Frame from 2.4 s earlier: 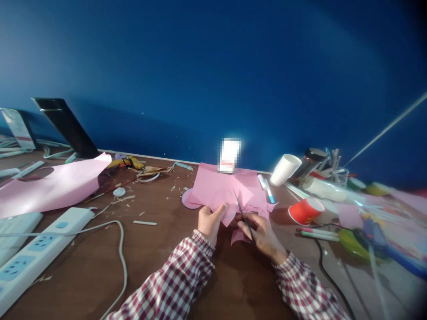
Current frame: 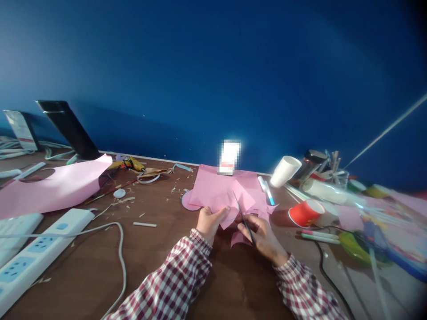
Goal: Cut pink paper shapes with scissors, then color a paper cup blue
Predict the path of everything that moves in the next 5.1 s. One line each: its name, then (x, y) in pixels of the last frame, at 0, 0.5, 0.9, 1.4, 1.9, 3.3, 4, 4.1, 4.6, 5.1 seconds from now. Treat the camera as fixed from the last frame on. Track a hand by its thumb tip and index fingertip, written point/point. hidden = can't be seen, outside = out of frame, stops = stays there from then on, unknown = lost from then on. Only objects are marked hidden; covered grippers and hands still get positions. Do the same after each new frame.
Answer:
left hand: (231, 206)/(228, 209) (231, 206)/(228, 207) (230, 205)/(226, 207) (243, 216)/(241, 214) (238, 211)/(233, 207) (236, 210)/(235, 213) stops

